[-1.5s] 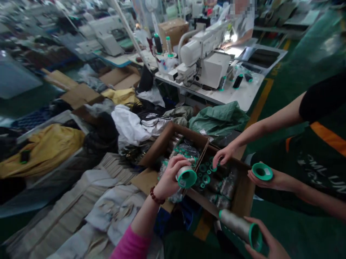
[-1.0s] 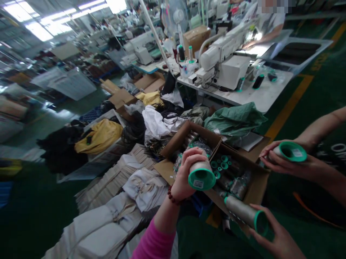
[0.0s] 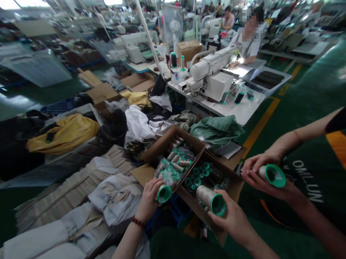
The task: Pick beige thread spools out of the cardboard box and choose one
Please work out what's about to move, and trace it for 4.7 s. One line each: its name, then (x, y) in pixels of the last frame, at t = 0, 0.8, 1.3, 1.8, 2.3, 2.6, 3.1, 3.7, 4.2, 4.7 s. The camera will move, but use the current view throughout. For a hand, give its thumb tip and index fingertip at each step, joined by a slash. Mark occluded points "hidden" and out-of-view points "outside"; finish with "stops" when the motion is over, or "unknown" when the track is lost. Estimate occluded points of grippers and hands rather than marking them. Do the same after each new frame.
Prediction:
beige thread spool with green base: (162, 193) (160, 158) (156, 177) (155, 164) (145, 193) (152, 217) (155, 212) (153, 207) (152, 204) (152, 204)
beige thread spool with green base: (211, 199) (201, 191) (192, 195) (182, 180) (175, 169) (163, 168) (167, 174) (166, 169) stops
left hand: (161, 192)/(164, 183) (162, 159)/(161, 155) (158, 179)/(157, 172) (159, 164)/(157, 162) (149, 190)/(148, 188) (156, 219)/(153, 210) (159, 213)/(155, 203) (155, 208)/(154, 199) (153, 205)/(152, 198) (153, 205)/(153, 197)
right hand: (212, 211)/(214, 193) (179, 163)/(167, 157) (189, 176)/(191, 173) unknown

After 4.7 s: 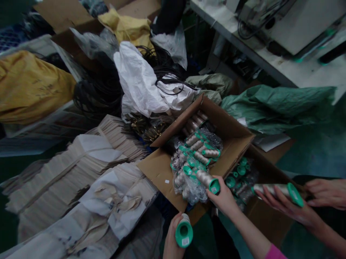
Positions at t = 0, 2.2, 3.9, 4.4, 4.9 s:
beige thread spool with green base: (184, 231) hidden hidden outside outside
beige thread spool with green base: (208, 181) hidden hidden outside outside
right hand: (209, 190)/(212, 179) (341, 254)/outside outside outside outside

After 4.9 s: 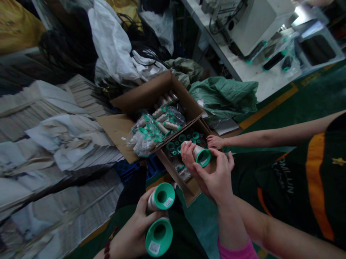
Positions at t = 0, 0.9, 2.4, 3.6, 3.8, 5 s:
beige thread spool with green base: (159, 236) (161, 236) (138, 248) outside outside outside
beige thread spool with green base: (162, 197) (163, 199) (185, 232) (187, 251) (189, 249) (186, 239)
left hand: (162, 228)/(170, 212) (163, 230)/(171, 216) (146, 254)/(152, 220) outside/(158, 234) outside/(161, 232) outside
right hand: (196, 163)/(210, 152) (198, 170)/(213, 154) (172, 252)/(196, 217) outside/(201, 253) outside/(203, 251) outside/(199, 244)

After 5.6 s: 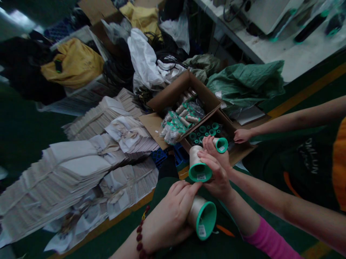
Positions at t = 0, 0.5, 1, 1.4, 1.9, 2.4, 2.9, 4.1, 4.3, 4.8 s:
beige thread spool with green base: (201, 215) (201, 219) (200, 219) (201, 215) (200, 207) (186, 196) (185, 166) (189, 164) stops
beige thread spool with green base: (199, 165) (198, 166) (197, 166) (199, 165) (201, 172) (204, 169) (208, 160) (209, 163) (209, 163) (212, 164)
left hand: (193, 220)/(203, 185) (191, 223)/(203, 186) (192, 223)/(202, 186) (194, 220)/(204, 186) (192, 213)/(205, 186) (184, 195)/(192, 184) (188, 168)/(189, 158) (195, 170)/(195, 157) (195, 169)/(195, 157) (198, 170)/(197, 156)
right hand: (196, 178)/(203, 162) (195, 180)/(203, 162) (195, 180)/(203, 162) (196, 180)/(203, 161) (197, 180)/(202, 161) (200, 177)/(205, 162) (205, 167)/(213, 154) (204, 178)/(217, 162) (205, 177)/(217, 162) (207, 178)/(221, 162)

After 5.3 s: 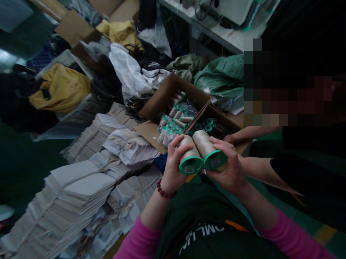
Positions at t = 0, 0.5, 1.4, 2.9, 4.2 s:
right hand: (207, 167)/(216, 146) (208, 165)/(218, 145) (212, 165)/(223, 145) (212, 165)/(221, 145) (208, 170)/(216, 149)

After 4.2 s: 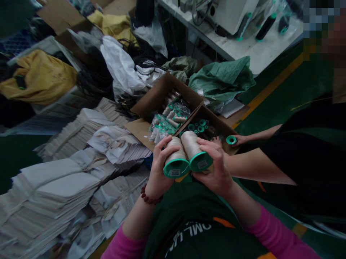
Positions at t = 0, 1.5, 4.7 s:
beige thread spool with green base: (175, 158) (216, 143) hidden
beige thread spool with green base: (195, 152) (241, 138) hidden
left hand: (184, 164)/(179, 150) (210, 148)/(229, 146) unknown
right hand: (195, 169)/(202, 148) (234, 159)/(267, 147) unknown

